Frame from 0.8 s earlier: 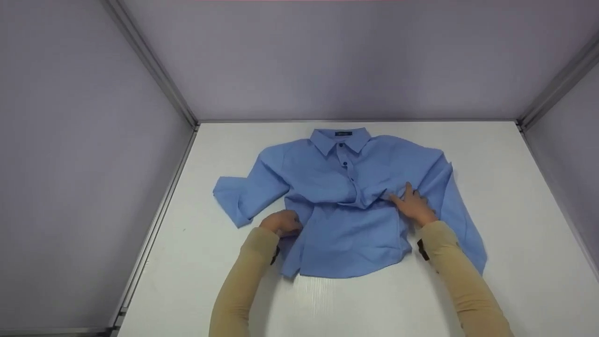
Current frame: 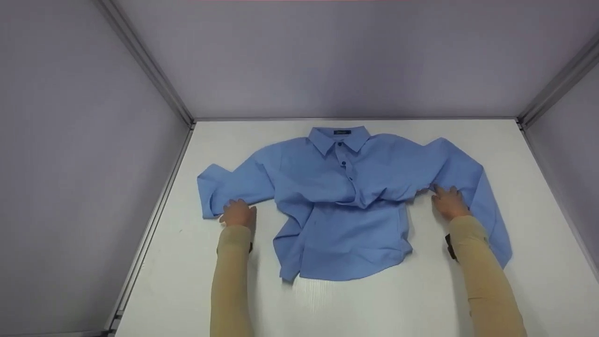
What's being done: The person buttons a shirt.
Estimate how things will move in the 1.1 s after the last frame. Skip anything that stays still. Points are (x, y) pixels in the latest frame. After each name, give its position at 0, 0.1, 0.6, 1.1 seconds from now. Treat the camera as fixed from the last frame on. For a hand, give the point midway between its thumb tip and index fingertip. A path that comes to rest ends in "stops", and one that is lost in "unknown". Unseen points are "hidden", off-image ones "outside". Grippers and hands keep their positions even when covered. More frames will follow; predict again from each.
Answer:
left hand: (244, 206) (240, 207) (254, 199) (266, 201)
right hand: (434, 190) (439, 192) (432, 192) (411, 181)

